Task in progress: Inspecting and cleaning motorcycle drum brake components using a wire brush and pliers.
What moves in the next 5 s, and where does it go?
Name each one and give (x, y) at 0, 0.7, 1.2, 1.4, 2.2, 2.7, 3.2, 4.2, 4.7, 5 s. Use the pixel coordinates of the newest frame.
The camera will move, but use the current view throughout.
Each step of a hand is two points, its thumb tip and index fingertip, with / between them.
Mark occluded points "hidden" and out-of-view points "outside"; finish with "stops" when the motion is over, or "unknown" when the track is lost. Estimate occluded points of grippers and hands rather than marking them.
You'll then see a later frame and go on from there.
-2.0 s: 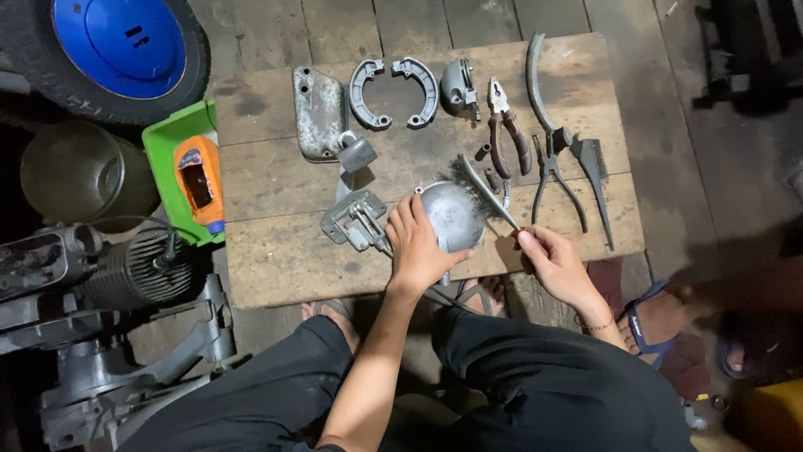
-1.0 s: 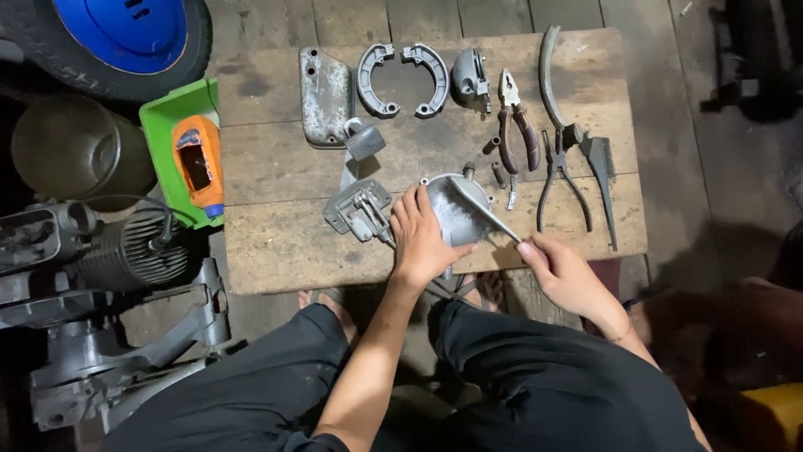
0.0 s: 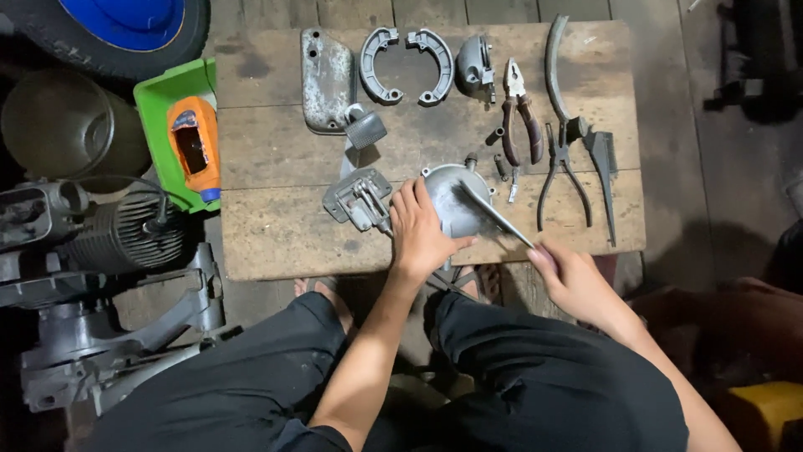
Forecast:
round silver metal engine cover: (455, 201) (458, 201) (457, 200) (458, 201) (459, 202) (457, 202) (456, 203) (459, 201) (474, 199) (469, 191)
wire brush with red handle: (508, 227) (515, 234) (508, 213) (512, 212) (505, 175) (511, 198) (521, 226) (531, 182) (568, 186) (575, 188)
left hand: (473, 247)/(420, 179) (472, 247)/(423, 180) (471, 246)/(423, 180) (471, 246)/(423, 180) (472, 247)/(424, 180) (471, 246)/(425, 181) (472, 247)/(423, 180) (469, 245)/(423, 179) (466, 239)/(445, 173) (473, 231)/(428, 172)
right hand: (529, 257)/(537, 274) (533, 264)/(539, 283) (524, 245)/(534, 262) (533, 246)/(540, 267) (525, 205)/(518, 220) (526, 227)/(517, 241) (537, 258)/(538, 278) (545, 217)/(538, 238) (585, 221)/(563, 247) (595, 224)/(568, 247)

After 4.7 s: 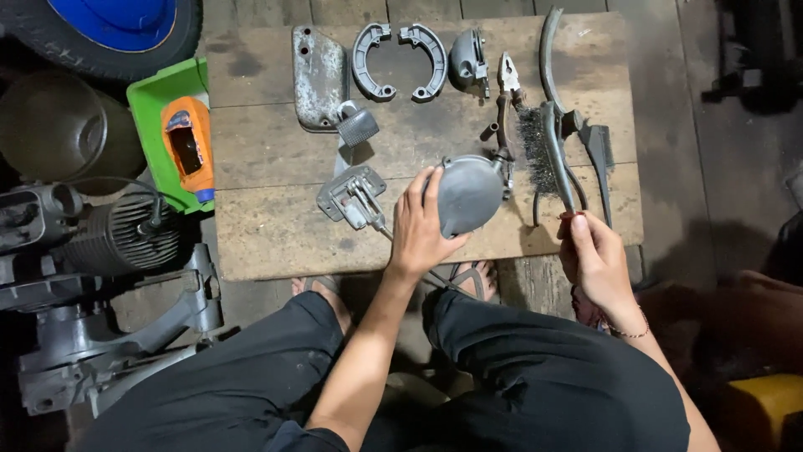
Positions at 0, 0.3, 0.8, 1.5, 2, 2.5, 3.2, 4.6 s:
round silver metal engine cover: (468, 195) (463, 187) (454, 182) (449, 191) (446, 197) stops
wire brush with red handle: (562, 180) (569, 182) (564, 185) (532, 206) (514, 220) (481, 190) (478, 183) (502, 205)
left hand: (461, 235)/(438, 168) (468, 227)/(421, 168) (477, 224)/(409, 165) (479, 231)/(417, 160) (462, 229)/(419, 173) stops
right hand: (579, 215)/(558, 242) (590, 218)/(563, 242) (584, 221)/(561, 243) (551, 237)/(542, 267) (533, 248)/(534, 281) (498, 218)/(501, 240) (495, 212)/(497, 223) (515, 235)/(518, 254)

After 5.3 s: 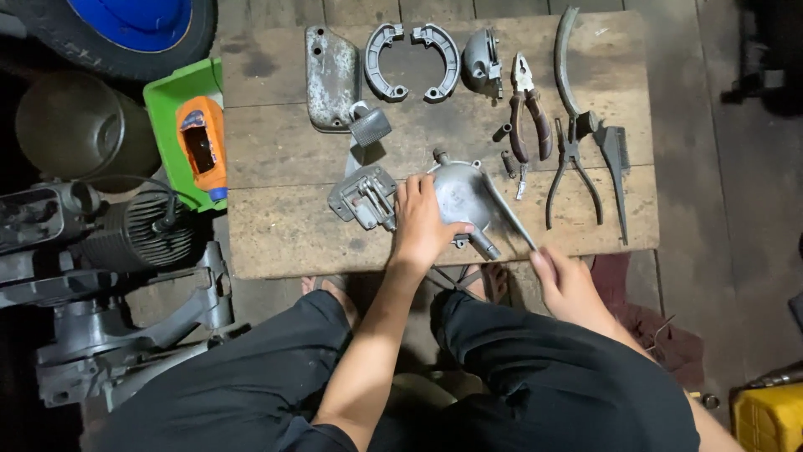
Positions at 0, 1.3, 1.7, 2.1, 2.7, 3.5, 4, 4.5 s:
wire brush with red handle: (517, 225) (513, 233) (494, 170) (513, 201) (517, 213) (500, 175) (497, 205) (522, 227)
right hand: (531, 258)/(538, 278) (532, 265)/(537, 280) (507, 201)/(503, 217) (527, 232)/(526, 250) (529, 241)/(533, 261) (510, 205)/(515, 218) (510, 233)/(517, 248) (537, 260)/(545, 273)

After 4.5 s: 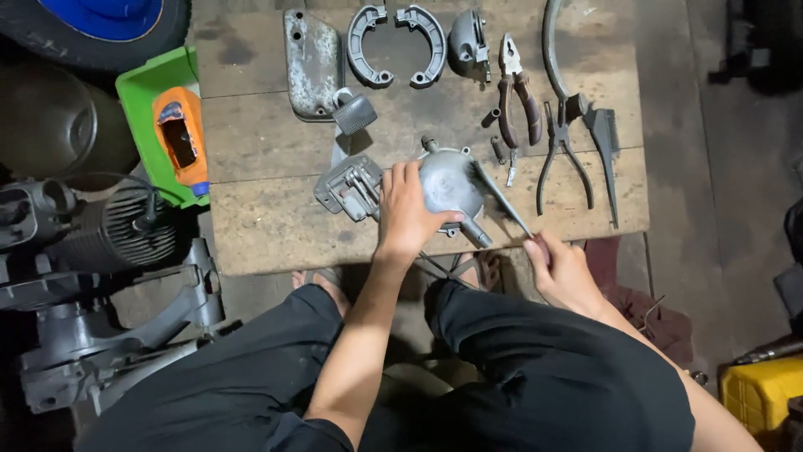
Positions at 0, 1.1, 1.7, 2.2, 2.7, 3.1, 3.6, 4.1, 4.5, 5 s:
wire brush with red handle: (512, 213) (508, 199) (498, 154) (538, 174) (576, 167) (572, 170) (550, 185) (512, 214) (494, 176) (479, 180)
left hand: (460, 219)/(421, 165) (459, 219)/(421, 165) (461, 218)/(422, 165) (487, 212)/(426, 155) (483, 210)/(424, 142) (479, 205)/(419, 144) (481, 208)/(423, 161) (447, 239)/(426, 156) stops
right hand: (527, 246)/(536, 259) (524, 230)/(528, 251) (511, 186)/(508, 202) (552, 213)/(544, 238) (585, 206)/(562, 230) (591, 208)/(567, 231) (565, 219)/(548, 246) (532, 243)/(536, 265) (508, 206)/(513, 222) (494, 209)/(501, 227)

